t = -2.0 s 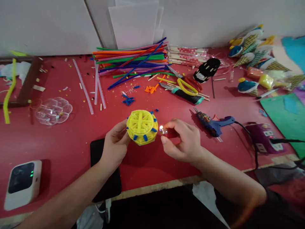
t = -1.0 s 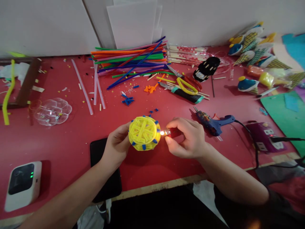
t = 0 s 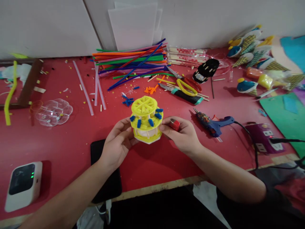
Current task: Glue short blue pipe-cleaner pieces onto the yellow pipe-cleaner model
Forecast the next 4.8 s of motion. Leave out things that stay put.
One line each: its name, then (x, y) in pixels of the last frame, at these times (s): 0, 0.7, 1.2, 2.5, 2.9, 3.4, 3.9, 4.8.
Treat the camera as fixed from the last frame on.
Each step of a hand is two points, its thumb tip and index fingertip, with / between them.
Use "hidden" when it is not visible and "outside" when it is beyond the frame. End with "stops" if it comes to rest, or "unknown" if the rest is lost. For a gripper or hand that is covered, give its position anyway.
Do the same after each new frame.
yellow pipe-cleaner model: (146, 120) (139, 123) (142, 124) (144, 126) (144, 128) (139, 127) (144, 127) (145, 121)
red lighter: (174, 125) (171, 131) (168, 130) (171, 126) (168, 126) (185, 118) (173, 126) (182, 115)
left hand: (136, 129)/(134, 122) (146, 139)/(136, 124) (148, 141)/(139, 124) (145, 140)/(140, 121) (144, 139)/(139, 119) (139, 138)/(134, 126) (142, 140)/(139, 128) (140, 136)/(134, 127)
right hand: (157, 128)/(159, 128) (167, 136)/(162, 132) (161, 138)/(175, 132) (164, 132)/(175, 126) (165, 132)/(175, 128) (167, 115)/(169, 114) (157, 129)/(158, 127) (166, 113)/(164, 119)

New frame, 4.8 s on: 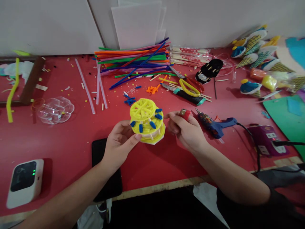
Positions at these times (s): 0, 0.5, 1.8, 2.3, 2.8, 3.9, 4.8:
yellow pipe-cleaner model: (147, 121) (152, 123) (142, 120) (138, 118) (133, 119) (137, 120) (137, 119)
red lighter: (185, 115) (178, 107) (176, 112) stops
blue hot glue gun: (215, 125) (215, 125) (215, 125) (215, 126) hidden (183, 131) (187, 131)
left hand: (142, 136)/(136, 127) (145, 135)/(141, 134) (146, 139)/(139, 123) (140, 135)/(133, 122) (143, 135)/(133, 122) (145, 136)/(137, 120) (144, 136)/(136, 121)
right hand: (168, 113)/(166, 119) (177, 115)/(175, 105) (220, 120)/(203, 115) (221, 128)/(213, 117) unknown

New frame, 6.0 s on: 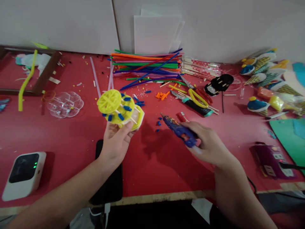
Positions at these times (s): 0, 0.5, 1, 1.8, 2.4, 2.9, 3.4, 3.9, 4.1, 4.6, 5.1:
yellow pipe-cleaner model: (120, 110) (110, 110) (110, 109) (128, 115) (135, 117) (141, 120) (145, 123) stops
blue hot glue gun: (183, 132) (180, 130) (176, 118) stops
short blue pipe-cleaner piece: hidden hidden hidden (152, 100) (167, 115) (169, 123) (164, 125) (163, 125) (161, 128) stops
left hand: (136, 122)/(125, 122) (129, 121)/(118, 114) (127, 120)/(115, 114) (139, 128)/(128, 117) (147, 132)/(133, 115) (150, 135)/(137, 118) (152, 140)/(139, 121) stops
right hand: (187, 140)/(180, 129) (192, 139)/(184, 126) (146, 102)/(143, 104) (156, 101)/(152, 102) (167, 117)/(166, 113) (169, 127)/(172, 122) (168, 129)/(168, 128) (165, 130)/(166, 128) (162, 132)/(164, 130) (163, 131)/(160, 128) (163, 131)/(159, 129)

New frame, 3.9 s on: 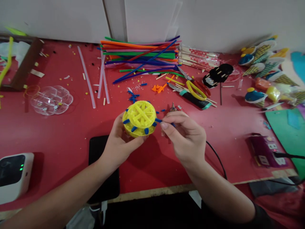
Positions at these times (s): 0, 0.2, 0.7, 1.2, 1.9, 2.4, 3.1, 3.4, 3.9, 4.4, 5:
short blue pipe-cleaner piece: (159, 120) (157, 123) (155, 122) (155, 122) (154, 122) (154, 123) (154, 123) (154, 123) (155, 124) (154, 124) (156, 129)
right hand: (161, 125)/(162, 123) (158, 128)/(160, 125) (160, 126)/(156, 123) (159, 126)/(155, 125) (159, 126)/(154, 126) (157, 127)/(152, 126) (158, 126)/(153, 127) (159, 126)/(155, 127) (159, 127)/(153, 124) (159, 128)/(152, 125) (158, 135)/(158, 131)

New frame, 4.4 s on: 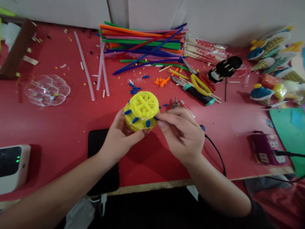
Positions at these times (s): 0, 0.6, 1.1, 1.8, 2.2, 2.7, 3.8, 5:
yellow pipe-cleaner model: (142, 111) (142, 113) (144, 115) (144, 114) (145, 114) (137, 113) (143, 112) (136, 104)
short blue pipe-cleaner piece: (156, 118) (158, 123) (159, 125) (157, 124) (158, 124) (152, 123) (158, 124) (147, 112)
left hand: (151, 131)/(138, 113) (150, 134)/(139, 115) (151, 135)/(139, 111) (154, 135)/(141, 114) (153, 135)/(141, 116) (146, 135)/(137, 116) (148, 133)/(135, 110) (145, 124)/(134, 110)
right hand: (161, 122)/(154, 119) (160, 130)/(161, 125) (162, 128)/(159, 127) (162, 126)/(157, 127) (163, 126)/(157, 126) (178, 127)/(169, 129) (159, 129)/(159, 129) (161, 137)/(172, 141)

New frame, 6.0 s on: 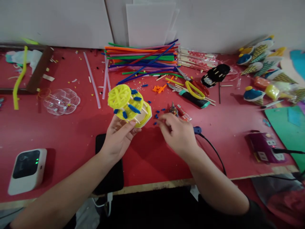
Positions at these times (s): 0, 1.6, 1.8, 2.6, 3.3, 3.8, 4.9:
yellow pipe-cleaner model: (129, 106) (134, 117) (137, 119) (141, 120) (142, 120) (141, 119) (137, 118)
blue hot glue gun: (175, 113) (192, 142) stops
short blue pipe-cleaner piece: (134, 109) (136, 130) (140, 132) (142, 133) (143, 133) (142, 133) (138, 130)
left hand: (139, 122)/(128, 120) (149, 132)/(133, 116) (151, 133)/(135, 115) (155, 135)/(139, 113) (155, 135)/(140, 114) (155, 134)/(138, 114) (150, 132)/(138, 118)
right hand: (160, 121)/(158, 124) (179, 143)/(175, 136) unknown

